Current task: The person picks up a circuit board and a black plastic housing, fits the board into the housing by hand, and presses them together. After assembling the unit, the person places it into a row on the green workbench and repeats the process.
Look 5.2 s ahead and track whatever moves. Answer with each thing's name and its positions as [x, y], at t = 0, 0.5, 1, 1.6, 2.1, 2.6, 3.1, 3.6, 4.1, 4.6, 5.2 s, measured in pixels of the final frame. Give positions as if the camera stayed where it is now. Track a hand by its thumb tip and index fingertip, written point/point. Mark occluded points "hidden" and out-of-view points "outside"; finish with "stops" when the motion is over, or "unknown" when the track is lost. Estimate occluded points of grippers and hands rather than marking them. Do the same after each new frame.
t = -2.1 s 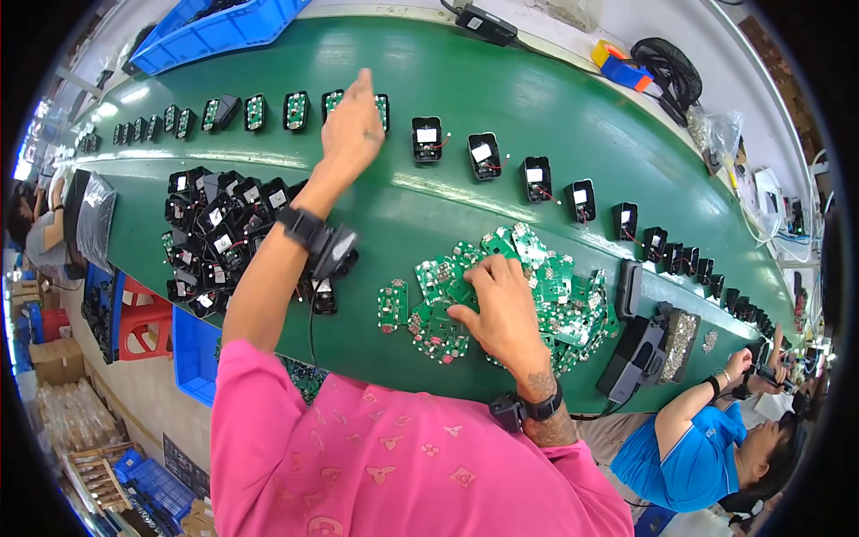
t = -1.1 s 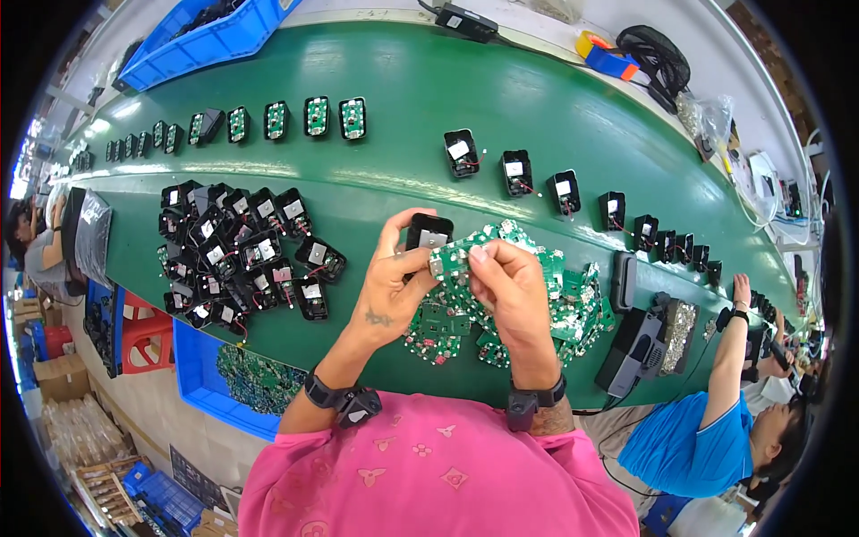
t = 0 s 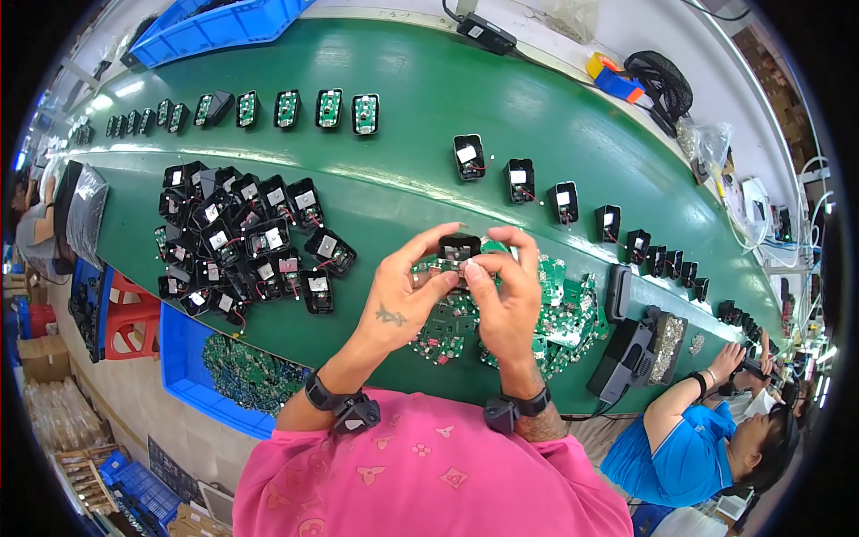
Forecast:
black plastic housing: [459, 250] [452, 242] [460, 241] [451, 249] [449, 265] [452, 253] [459, 256] [441, 268] [451, 262] [451, 262] [394, 121]
green circuit board: [443, 267] [440, 266] [472, 263] [450, 269] [473, 288] [476, 280] [460, 288] [440, 274] [447, 272] [445, 274] [394, 121]
left hand: [455, 275]/[455, 226] [440, 271]/[440, 218] [440, 275]/[463, 234] [445, 290]/[452, 229] [448, 284]/[454, 237] [450, 275]/[446, 225] [433, 276]/[454, 229] [435, 256]/[442, 232] [439, 254]/[445, 234] [443, 255]/[446, 233] [382, 105]/[372, 108]
right hand: [470, 270]/[472, 261] [461, 278]/[466, 279] [461, 280]/[463, 281] [469, 269]/[474, 272] [488, 277]/[490, 296] [483, 269]/[475, 284] [463, 283]/[470, 295] [454, 269]/[460, 269] [459, 262]/[466, 222] [459, 253]/[459, 220] [462, 269]/[474, 258]

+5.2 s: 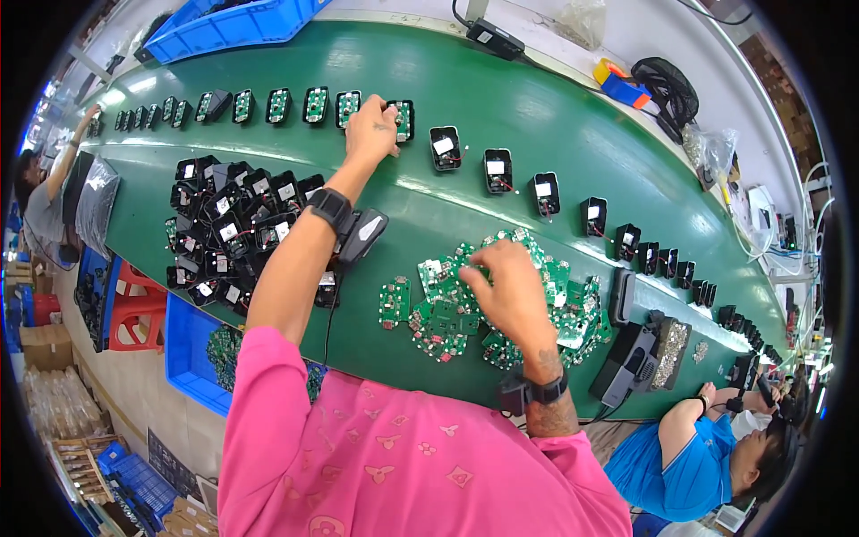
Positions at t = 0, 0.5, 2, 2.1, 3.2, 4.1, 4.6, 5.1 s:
black plastic housing: [446, 148] [452, 140] [471, 252] [470, 251] [466, 234] [465, 258] [460, 251] [471, 249]
left hand: [390, 107]/[381, 110] [458, 175]/[457, 126] [463, 284]/[465, 231] [464, 284]/[465, 232] [450, 268]/[454, 210] [441, 287]/[467, 235] [442, 280]/[459, 230] [447, 284]/[465, 237]
right hand: [465, 268]/[478, 257] [454, 284]/[472, 276] [478, 277]/[477, 257] [478, 274]/[477, 255] [471, 278]/[474, 272] [470, 290]/[474, 292] [464, 284]/[465, 281] [468, 284]/[473, 285]

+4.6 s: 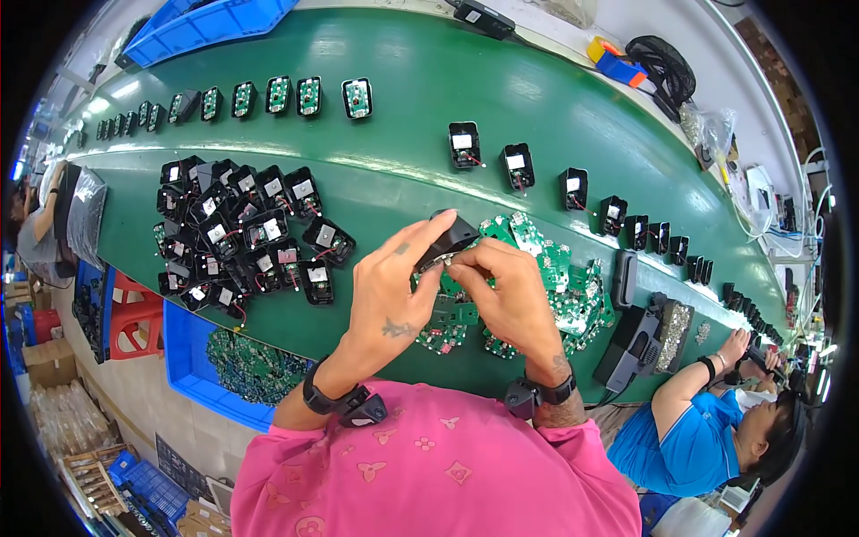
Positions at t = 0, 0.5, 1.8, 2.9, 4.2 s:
black plastic housing: [451, 239] [461, 238] [477, 241] [442, 133] [389, 108]
green circuit board: [450, 256] [468, 262] [471, 265] [442, 133] [389, 108]
black plastic housing: [464, 145] [464, 145] [464, 145] [464, 145] [484, 198]
left hand: [434, 269]/[449, 216] [439, 274]/[455, 224] [444, 266]/[469, 217] [428, 125]/[432, 115] [489, 221]/[492, 212]
right hand: [457, 273]/[459, 269] [461, 274]/[467, 274] [479, 256]/[489, 278] [457, 172]/[465, 151] [518, 285]/[515, 286]

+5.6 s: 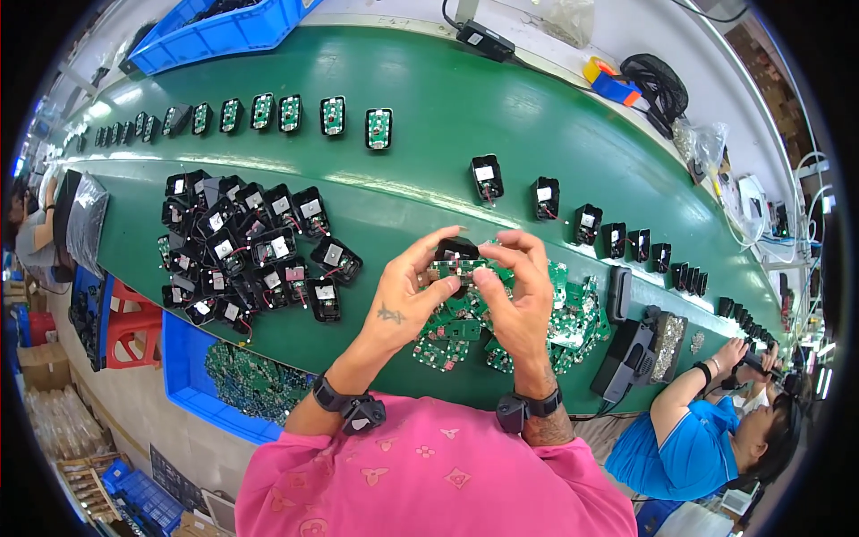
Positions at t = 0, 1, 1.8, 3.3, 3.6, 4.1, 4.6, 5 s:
black plastic housing: [455, 254] [456, 260] [454, 273] [485, 263] [484, 274] [482, 275] [476, 252] [410, 141]
green circuit board: [459, 273] [453, 277] [462, 284] [491, 285] [485, 279] [483, 280] [475, 259] [410, 142]
left hand: [457, 284]/[456, 231] [448, 285]/[458, 237] [447, 294]/[459, 253] [458, 284]/[468, 235] [467, 273]/[466, 240] [467, 268]/[468, 245] [460, 242]/[461, 225] [402, 134]/[397, 119]
right hand: [480, 272]/[482, 257] [472, 287]/[475, 286] [468, 294]/[472, 292] [487, 274]/[495, 295] [484, 272]/[489, 269] [482, 275]/[481, 237] [475, 247]/[475, 217] [462, 316]/[459, 274]

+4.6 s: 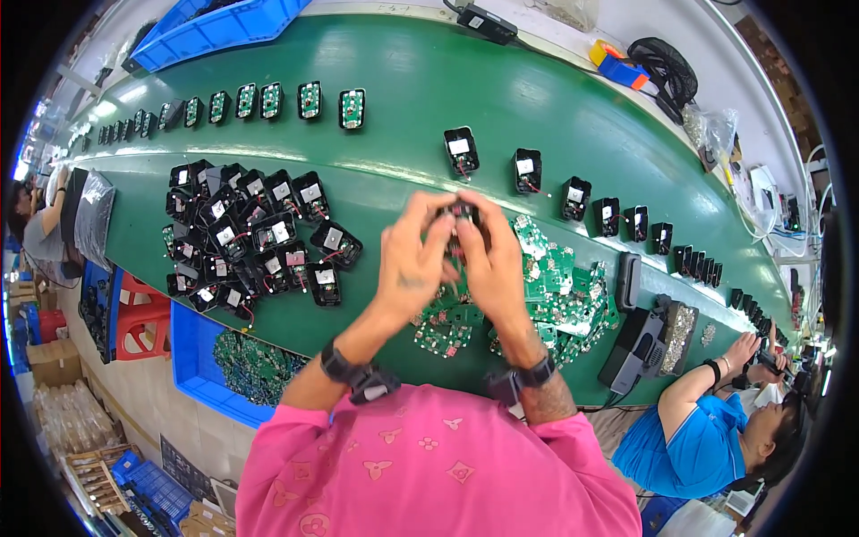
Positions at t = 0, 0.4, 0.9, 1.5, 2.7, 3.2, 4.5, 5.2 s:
black plastic housing: [458, 224] [403, 120] [415, 111] stops
green circuit board: [456, 231] [403, 120] [415, 111] stops
black plastic housing: [460, 150] [460, 150] [466, 147] [488, 218] [504, 240] [506, 256] [499, 260] [486, 249]
green circuit board: hidden hidden hidden [523, 265] [492, 257] [484, 265] [483, 282] [479, 264]
left hand: [449, 218]/[451, 202] [397, 115]/[393, 101] [458, 176]/[470, 131] [468, 252]/[478, 239] [486, 281]/[479, 216] [492, 276]/[489, 230] [460, 293]/[487, 228] [465, 281]/[476, 221]
right hand: [466, 224]/[466, 193] [456, 299]/[453, 255] [490, 286]/[491, 246] [509, 281]/[517, 241] [497, 261]/[507, 237] [483, 271]/[480, 258] [487, 300]/[493, 302] [497, 263]/[501, 261]

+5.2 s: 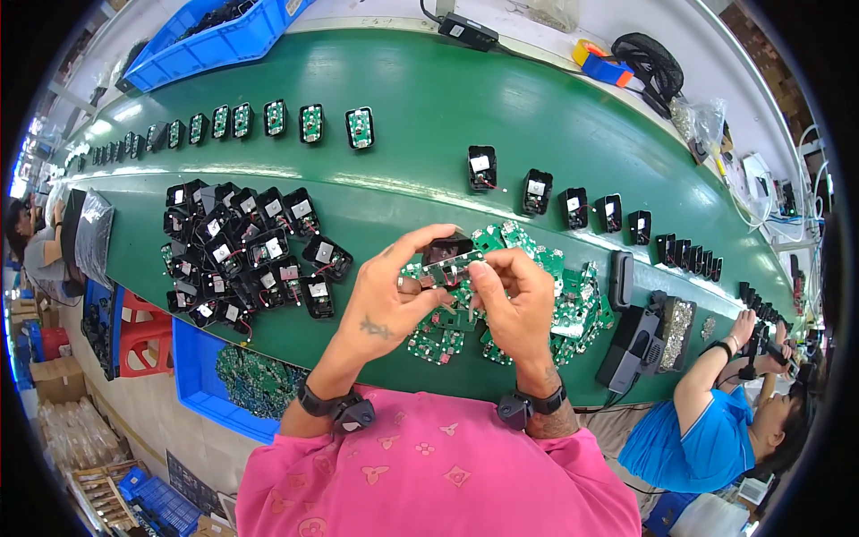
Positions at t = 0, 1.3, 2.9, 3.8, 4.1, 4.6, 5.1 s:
black plastic housing: [448, 254] [451, 263] [389, 132] stops
green circuit board: [450, 270] [450, 264] [389, 132] stops
black plastic housing: [482, 168] [482, 168] [450, 160] [408, 247] [405, 246] [426, 250] [437, 255]
left hand: [441, 288]/[448, 228] [438, 259]/[443, 228] [462, 188]/[465, 140] [418, 274]/[432, 259] [427, 286]/[428, 247] [434, 280]/[424, 229] [441, 281]/[437, 237]
right hand: [472, 268]/[477, 266] [457, 264]/[471, 271] [409, 307]/[413, 272] [455, 262]/[459, 292] [448, 268]/[461, 295] [452, 263]/[461, 272] [443, 268]/[444, 263]

